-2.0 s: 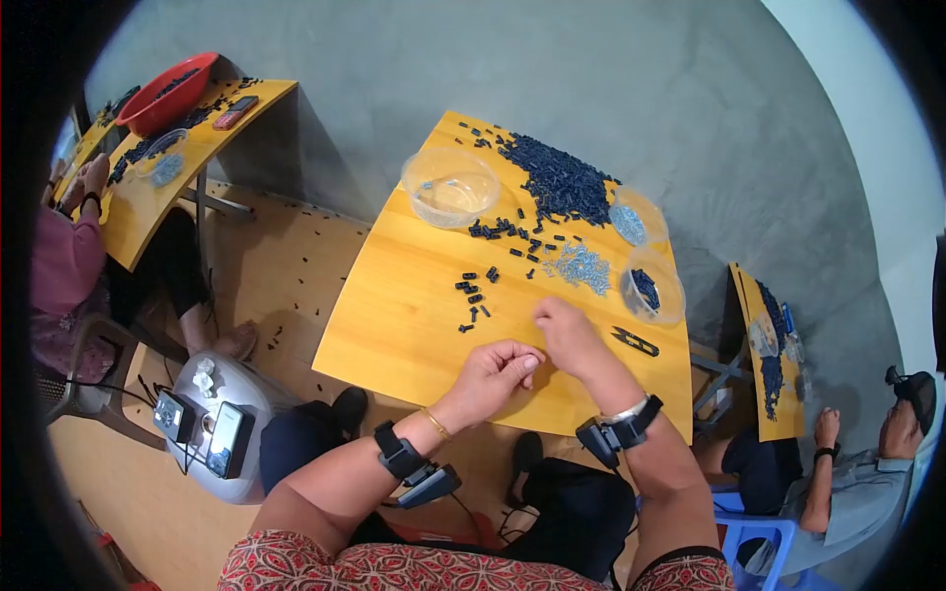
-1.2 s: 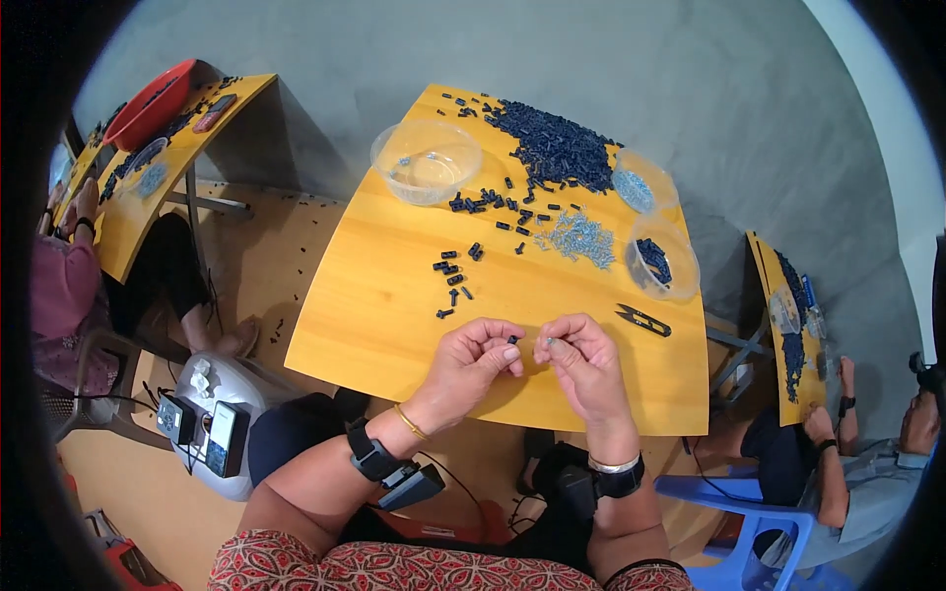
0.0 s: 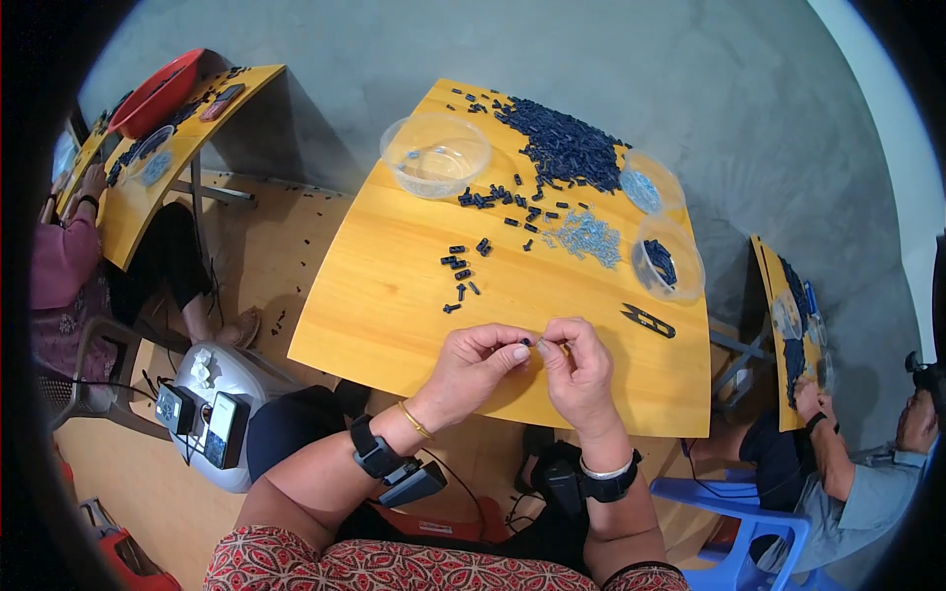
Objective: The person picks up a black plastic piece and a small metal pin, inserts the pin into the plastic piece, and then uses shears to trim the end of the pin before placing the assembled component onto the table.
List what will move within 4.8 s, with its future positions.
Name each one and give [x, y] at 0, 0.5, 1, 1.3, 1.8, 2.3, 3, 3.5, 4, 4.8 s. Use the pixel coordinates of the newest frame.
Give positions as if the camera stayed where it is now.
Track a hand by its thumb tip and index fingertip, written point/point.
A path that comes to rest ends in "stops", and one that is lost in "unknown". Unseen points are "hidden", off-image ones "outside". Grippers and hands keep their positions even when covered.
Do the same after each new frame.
black plastic sleeve: [526, 341] [524, 341] [526, 343] [527, 344] [520, 337] [523, 338] [526, 347] [531, 351] [528, 348] [540, 355]
right hand: [541, 345]/[549, 338] [541, 344]/[539, 337] [539, 346]/[543, 339] [540, 348]/[544, 341] [537, 352]/[534, 339] [544, 349]/[547, 340] [552, 348]/[554, 344] [548, 349]/[549, 348] [542, 351]/[543, 350] [550, 299]/[546, 291]

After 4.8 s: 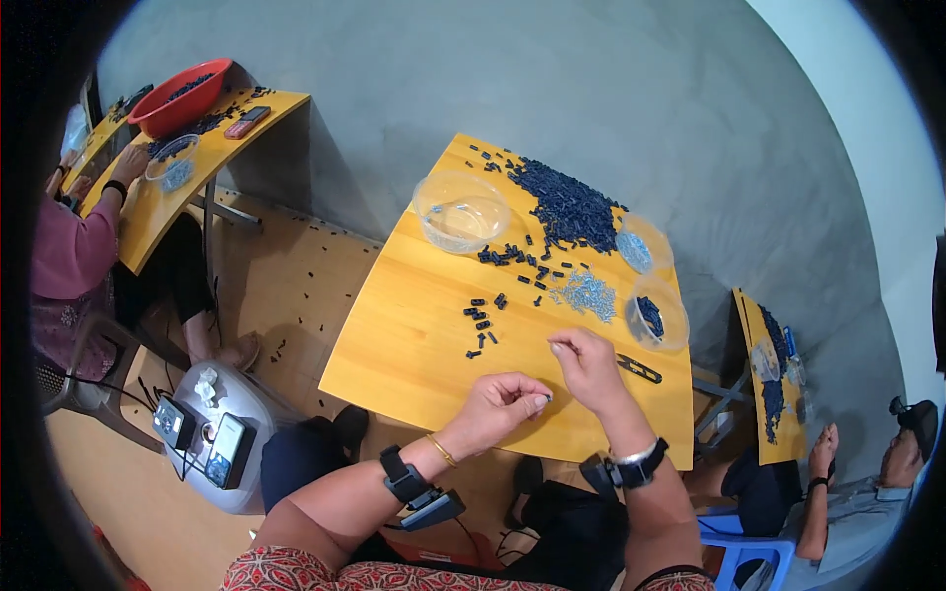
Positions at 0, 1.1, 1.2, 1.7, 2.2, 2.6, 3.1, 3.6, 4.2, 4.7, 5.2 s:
black plastic sleeve: [548, 397] [546, 394] [541, 391] [531, 379] [528, 381] [512, 363] [521, 369] [530, 383] [534, 387] [537, 398] [535, 395]
small silvery-blue pin: hidden hidden hidden hidden hidden [514, 362] [524, 369] [534, 383] hidden hidden hidden
small black plastic plug: hidden [537, 348] [542, 364] [531, 389] [526, 397] [522, 403] [536, 394] [552, 384] [543, 391] [542, 400] hidden
left hand: [540, 401]/[545, 398] [538, 398]/[544, 396] [533, 394]/[540, 392] [525, 384]/[532, 378] [522, 383]/[528, 380] [505, 368]/[513, 366] [511, 374]/[519, 370] [522, 386]/[529, 380] [525, 391]/[530, 384] [527, 395]/[531, 397] [529, 394]/[533, 399]
right hand: [556, 349]/[554, 342] [540, 355]/[544, 354] [542, 371]/[546, 370] [530, 396]/[536, 394] [536, 390]/[540, 387] [549, 389]/[553, 384] [540, 392]/[540, 389] [558, 388]/[560, 382] [551, 395]/[551, 389] [547, 405]/[552, 403] [544, 404]/[544, 403]

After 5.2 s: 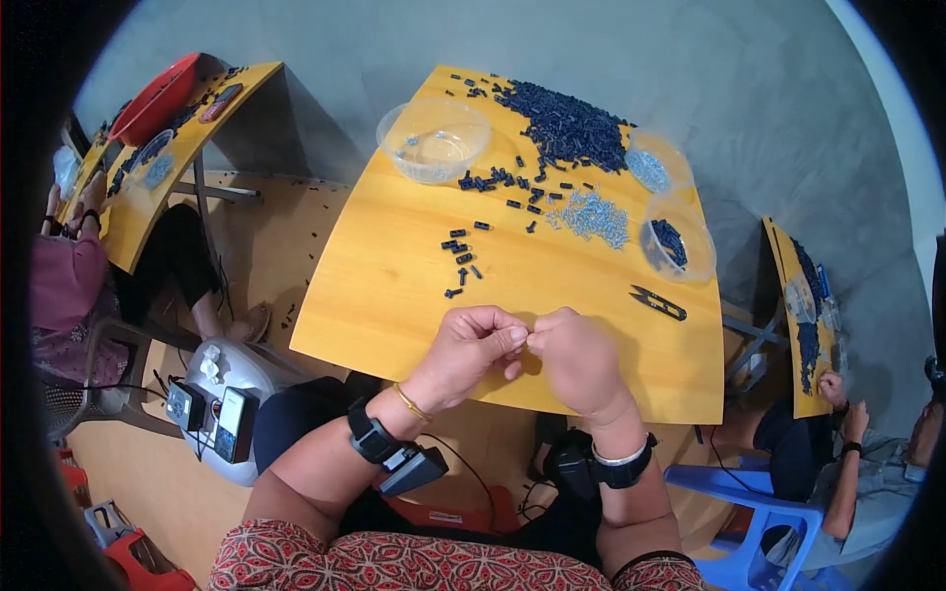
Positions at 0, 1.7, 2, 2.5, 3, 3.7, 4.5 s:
black plastic sleeve: [528, 337] hidden hidden hidden hidden [531, 522] outside
left hand: [521, 335]/[527, 342] [529, 359]/[529, 359] [532, 359]/[530, 360] [526, 353]/[526, 356] [536, 358]/[532, 351] [507, 514]/[526, 514] outside/[481, 586]
right hand: [539, 347]/[536, 346] [547, 302]/[545, 291] [545, 310]/[533, 307] [546, 315]/[540, 322] [553, 316]/[548, 315] [549, 524]/[549, 528] [556, 588]/[558, 584]

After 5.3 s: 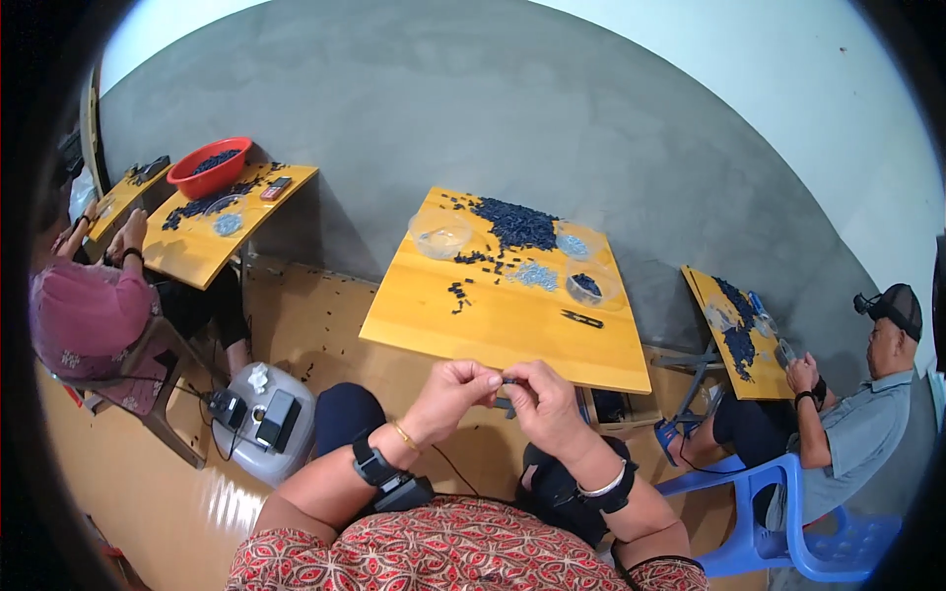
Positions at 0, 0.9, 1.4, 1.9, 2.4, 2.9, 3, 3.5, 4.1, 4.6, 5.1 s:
black plastic sleeve: hidden hidden [496, 278] [473, 322] [475, 330] [476, 333] [476, 333] [475, 331] [476, 331] [476, 331] [468, 324]
handful of black plastic pieces: [466, 259] [466, 259] [466, 259] [466, 259] [466, 259] [460, 260] [461, 261] [475, 284] [486, 291] stops
left hand: [494, 381]/[497, 385] [484, 340]/[483, 342] [479, 339]/[482, 340] [467, 321]/[474, 321] [468, 331]/[474, 329] stops
right hand: [510, 388]/[512, 378] [517, 281]/[515, 278] [498, 282]/[497, 279] [477, 325]/[474, 319] [480, 282]/[475, 267] [461, 276]/[454, 261] [460, 277]/[454, 263] [479, 303]/[473, 288] [501, 321]/[501, 315] [505, 300]/[503, 297] [505, 296]/[506, 295]

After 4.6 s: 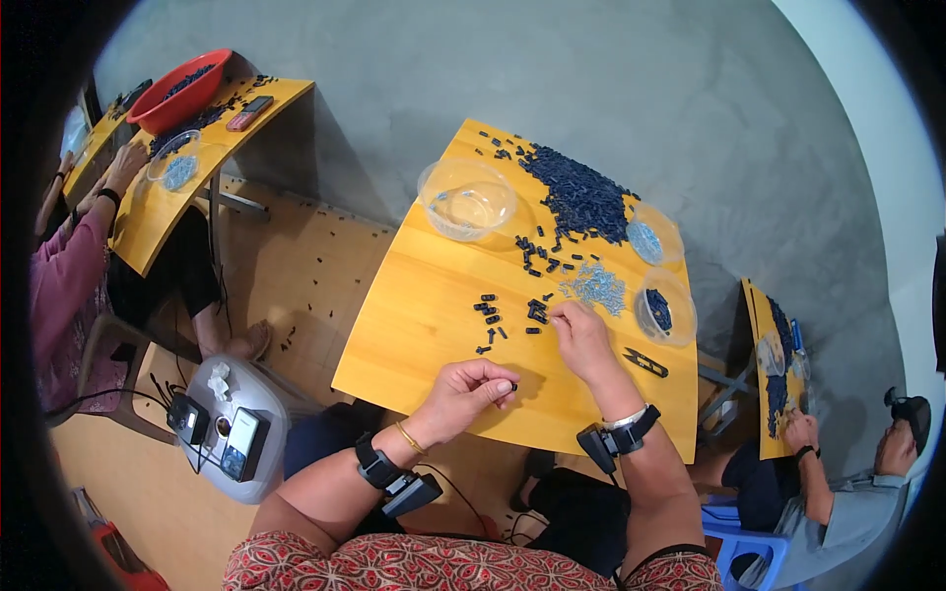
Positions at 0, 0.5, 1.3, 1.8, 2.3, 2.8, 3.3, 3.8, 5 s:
black plastic sleeve: [514, 386] [503, 372] [504, 380] [504, 384] [508, 384] [510, 385] [511, 385] [537, 398] [525, 385]
small silvery-blue pin: hidden hidden hidden hidden hidden [596, 343] [591, 348] [580, 373] [544, 382]
black thread shears: [646, 363] [646, 363] [666, 370] [648, 356] [639, 357] stops
left hand: [505, 387]/[515, 384] [492, 373]/[505, 375] unknown
right hand: [557, 321]/[555, 316] [556, 312]/[559, 310] [627, 346]/[626, 327] [602, 360]/[599, 334] [574, 362]/[579, 348] [603, 349]/[601, 335] [593, 353]/[593, 346] [579, 379]/[574, 366] [547, 385]/[550, 381]

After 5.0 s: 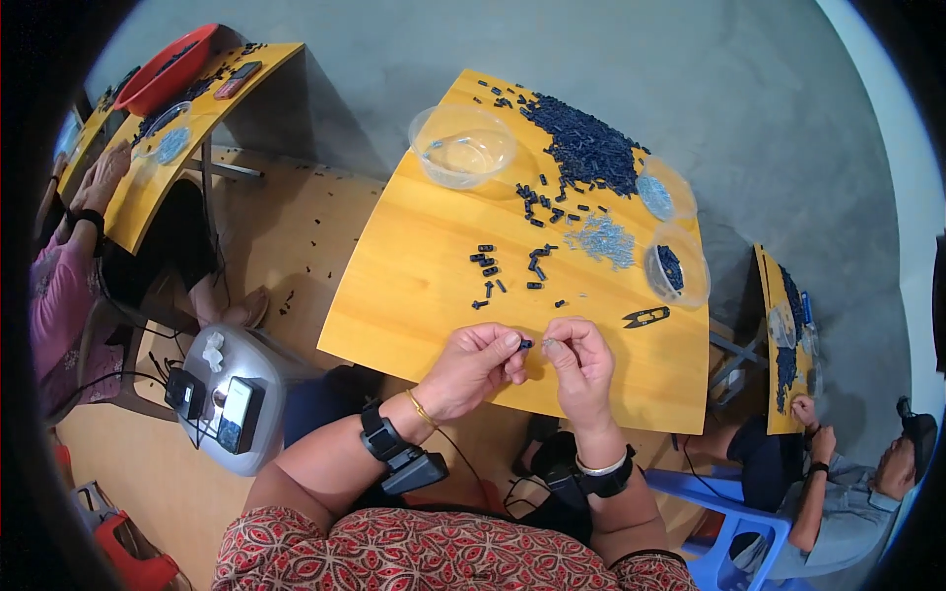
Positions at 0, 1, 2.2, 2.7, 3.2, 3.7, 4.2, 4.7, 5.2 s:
small silvery-blue pin: [545, 341] [531, 348] hidden [526, 355] [528, 340] [528, 342] hidden hidden hidden
small black plastic plug: [560, 303] [560, 303] [560, 303] [560, 305] [556, 333] [538, 348] [533, 348] [538, 356] [543, 363]
left hand: [508, 336]/[523, 348] [518, 340]/[522, 354] [521, 350]/[526, 361] [510, 345]/[521, 348] [509, 342]/[524, 342] [510, 344]/[523, 340] [513, 348]/[527, 344] [517, 348]/[528, 348] [524, 363]/[533, 354]
right hand: [548, 344]/[551, 340] [534, 356]/[538, 353] [531, 348]/[515, 337] [564, 311]/[565, 301] [559, 337]/[550, 333] [548, 344]/[543, 346] [540, 347]/[539, 349] [530, 347]/[529, 352] [553, 373]/[545, 368]

